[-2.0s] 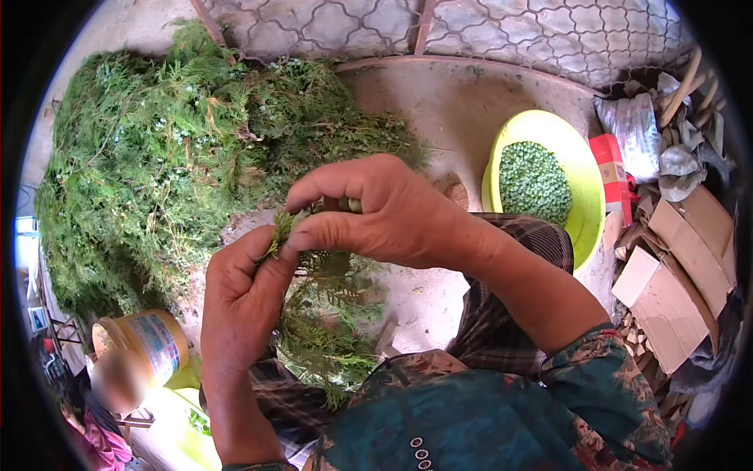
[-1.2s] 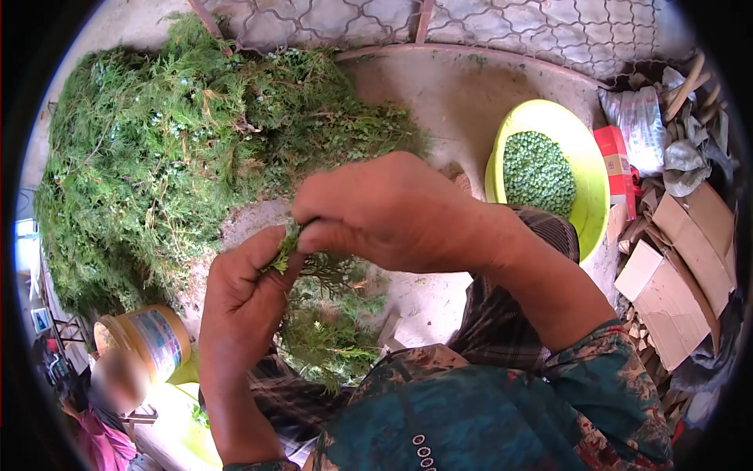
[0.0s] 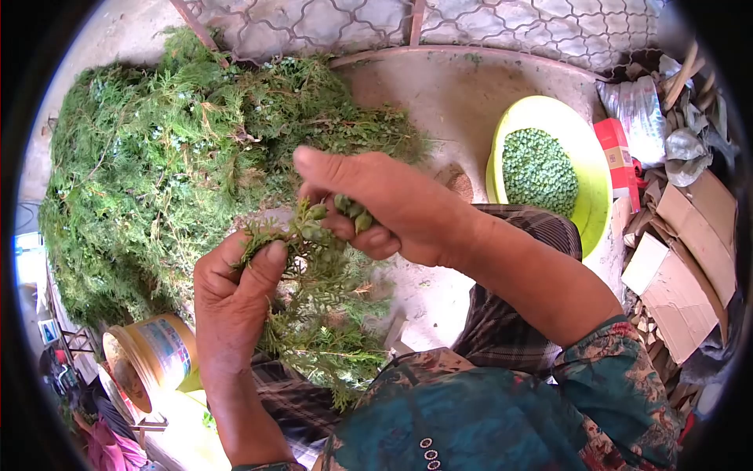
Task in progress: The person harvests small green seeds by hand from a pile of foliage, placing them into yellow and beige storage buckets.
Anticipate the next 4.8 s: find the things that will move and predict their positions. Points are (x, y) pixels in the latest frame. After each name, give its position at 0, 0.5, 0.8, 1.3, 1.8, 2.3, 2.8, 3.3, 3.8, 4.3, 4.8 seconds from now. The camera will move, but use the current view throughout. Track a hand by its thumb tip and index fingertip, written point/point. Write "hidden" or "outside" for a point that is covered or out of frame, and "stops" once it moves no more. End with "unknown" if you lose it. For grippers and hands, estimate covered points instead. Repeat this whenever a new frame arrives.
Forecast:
green cypress sprig: (308, 288) (298, 290) (301, 294) (292, 289) (292, 293) (285, 288) (290, 320) (301, 287) (306, 300) (294, 295) (294, 286)
handful of green seeds: (354, 213) (355, 177) (358, 172) (363, 165) (397, 118) (335, 194) hidden hidden hidden hidden hidden
left hand: (280, 241)/(287, 238) (258, 243)/(255, 229) (265, 233)/(265, 223) (247, 232)/(253, 229) (240, 235)/(244, 235) (243, 234)/(247, 240) (235, 259)/(240, 260) (262, 226)/(270, 211) (264, 244)/(262, 238) (252, 247)/(253, 242) (264, 239)/(265, 230)
right hand: (313, 156)/(318, 209) (327, 131)/(343, 164) (285, 224)/(303, 195) (286, 188)/(292, 169) (377, 91)/(368, 109) (285, 206)/(302, 218) (572, 97)/(588, 74) (325, 224)/(299, 211) (335, 258)/(294, 222) (347, 163)/(348, 170) (282, 253)/(296, 253)

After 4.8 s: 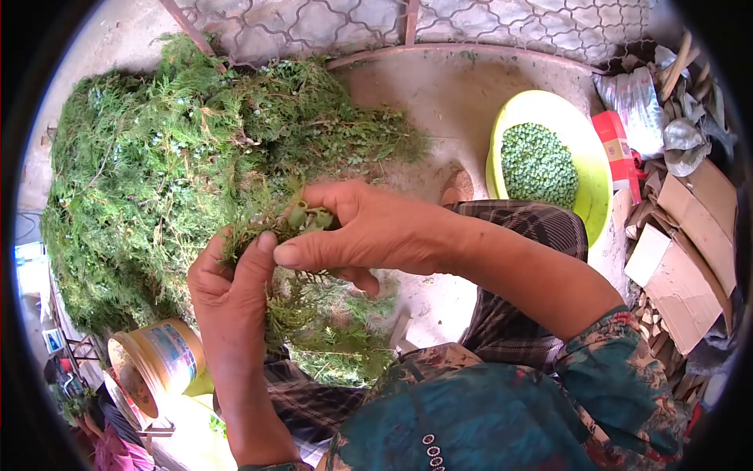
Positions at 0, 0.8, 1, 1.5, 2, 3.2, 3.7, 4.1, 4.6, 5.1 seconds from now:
green cypress sprig: (296, 283) (304, 296) (303, 293) (285, 301) (254, 328) (231, 304) (264, 270) (253, 263) (237, 291) (248, 300)
handful of green seeds: (311, 218) (337, 188) (336, 205) (333, 246) (346, 205) hidden hidden hidden hidden hidden
left hand: (266, 237)/(267, 228) (256, 230)/(253, 221) (259, 227)/(255, 229) (219, 231)/(214, 246) (172, 258)/(191, 232) (141, 259)/(161, 241) (179, 232)/(180, 211) (230, 207)/(243, 204) (223, 218)/(236, 230) (247, 239)/(252, 251)
right hand: (284, 249)/(298, 250) (281, 214)/(295, 188) (299, 189)/(305, 161) (288, 212)/(316, 254) (303, 160)/(328, 196) (527, 105)/(527, 82) (252, 247)/(265, 250) (248, 225)/(262, 226) (250, 221)/(259, 200) (270, 143)/(270, 170)

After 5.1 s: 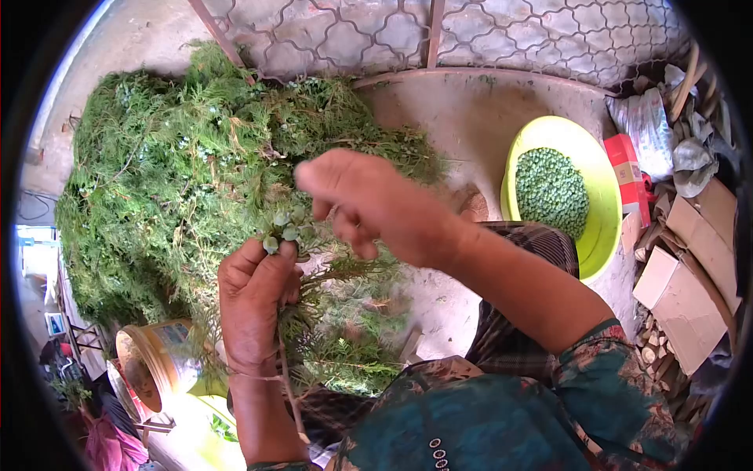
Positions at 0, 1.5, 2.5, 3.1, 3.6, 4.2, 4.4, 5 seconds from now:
green cypress sprig: (285, 300) (296, 317) (260, 301) (315, 302) hidden hidden hidden hidden
small thin twig: hidden hidden hidden hidden hidden (381, 214) (378, 218) (420, 211)
left hand: (287, 246)/(291, 257) (321, 275)/(323, 275) (216, 236)/(227, 241) (345, 293)/(341, 294) (350, 377)/(349, 376) (379, 230)/(377, 226) (371, 233)/(369, 226) (408, 209)/(406, 207)
right hand: (319, 163)/(313, 186) (305, 229)/(308, 242) (426, 86)/(414, 99) (494, 75)/(488, 88) (595, 170)/(596, 164) (416, 195)/(415, 198) (417, 205)/(414, 211) (424, 194)/(414, 215)

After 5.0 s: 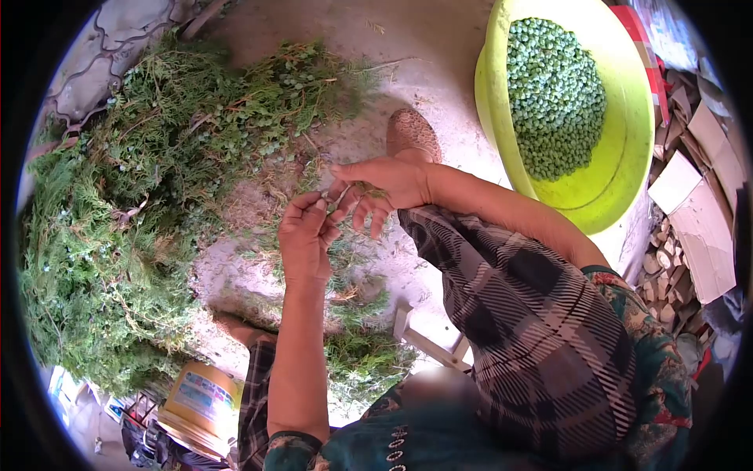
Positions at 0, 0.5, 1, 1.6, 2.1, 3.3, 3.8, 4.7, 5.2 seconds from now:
bushy cypress branch: hidden hidden (163, 73) (163, 73) (156, 83) (86, 409) outside hidden outside
left hand: (321, 202)/(319, 195) (420, 151)/(414, 132) (286, 96)/(283, 86) (217, 130)/(209, 119) (184, 71)/(166, 76) unknown
right hand: (337, 171)/(337, 203) (370, 173)/(358, 171) (355, 168)/(348, 165) (355, 166)/(352, 168) (355, 166)/(356, 168) unknown

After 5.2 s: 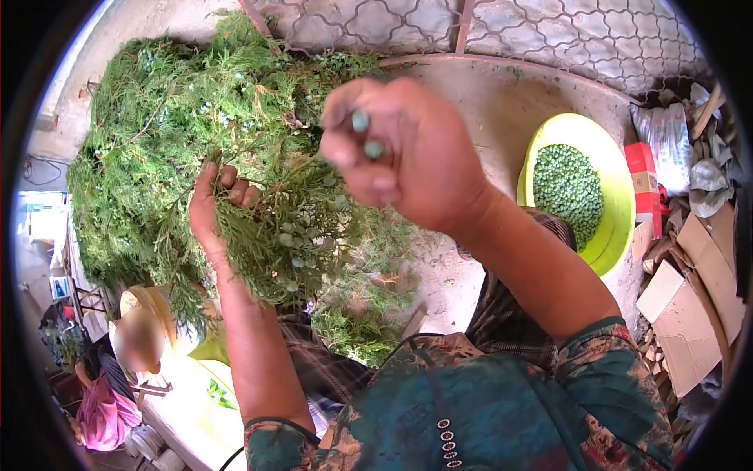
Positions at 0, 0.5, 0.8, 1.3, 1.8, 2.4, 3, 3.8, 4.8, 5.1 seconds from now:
bushy cypress branch: (268, 230) (250, 238) (248, 229) (262, 214) (270, 206) (262, 214) (260, 203) (243, 214) (255, 206) (217, 209)
handful of green seeds: (367, 134) hidden hidden hidden hidden (355, 171) hidden hidden hidden hidden
left hand: (205, 163)/(216, 173) (203, 172)/(212, 182) (190, 180)/(198, 185) (207, 178)/(218, 183) (212, 164)/(220, 161) (215, 177)/(219, 171) (192, 196)/(194, 191) (199, 193)/(206, 182) (195, 189)/(207, 186) (174, 199)/(186, 192)
right hand: (348, 110)/(345, 138) (275, 243)/(295, 220) (275, 240)/(285, 225) (278, 249)/(280, 212) (330, 182)/(340, 187) (327, 159)/(328, 158) (302, 164)/(327, 197) (285, 246)/(289, 234) (272, 264)/(272, 255) (214, 271)/(216, 274)

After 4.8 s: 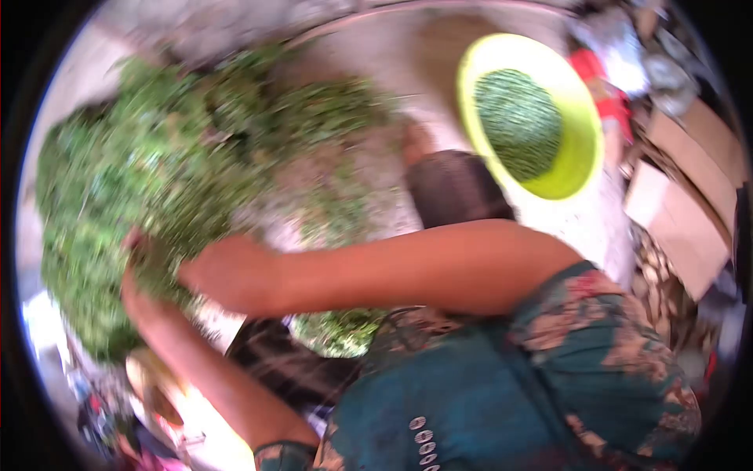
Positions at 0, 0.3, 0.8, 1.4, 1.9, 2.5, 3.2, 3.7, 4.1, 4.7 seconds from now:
bushy cypress branch: (182, 241) (154, 257) (149, 294) (152, 255) (171, 255) (179, 260) (188, 252) (194, 266) (203, 248) (185, 265)
left hand: (132, 245)/(142, 238) (119, 262)/(127, 251) (120, 272)/(124, 261) (114, 269)/(111, 260) (120, 247)/(116, 246) (107, 255)/(105, 256) (110, 241)/(113, 241) (106, 258)/(107, 260) (115, 221)/(132, 202) (135, 209)/(138, 182)
right hand: (214, 293)/(212, 284) (173, 317)/(176, 318) (178, 359)/(182, 351) (185, 255)/(198, 250) (191, 214)/(199, 195) (190, 165)/(202, 157) (219, 172)/(223, 162) (559, 20)/(566, 16) (238, 115)/(257, 101) (191, 245)/(195, 233)

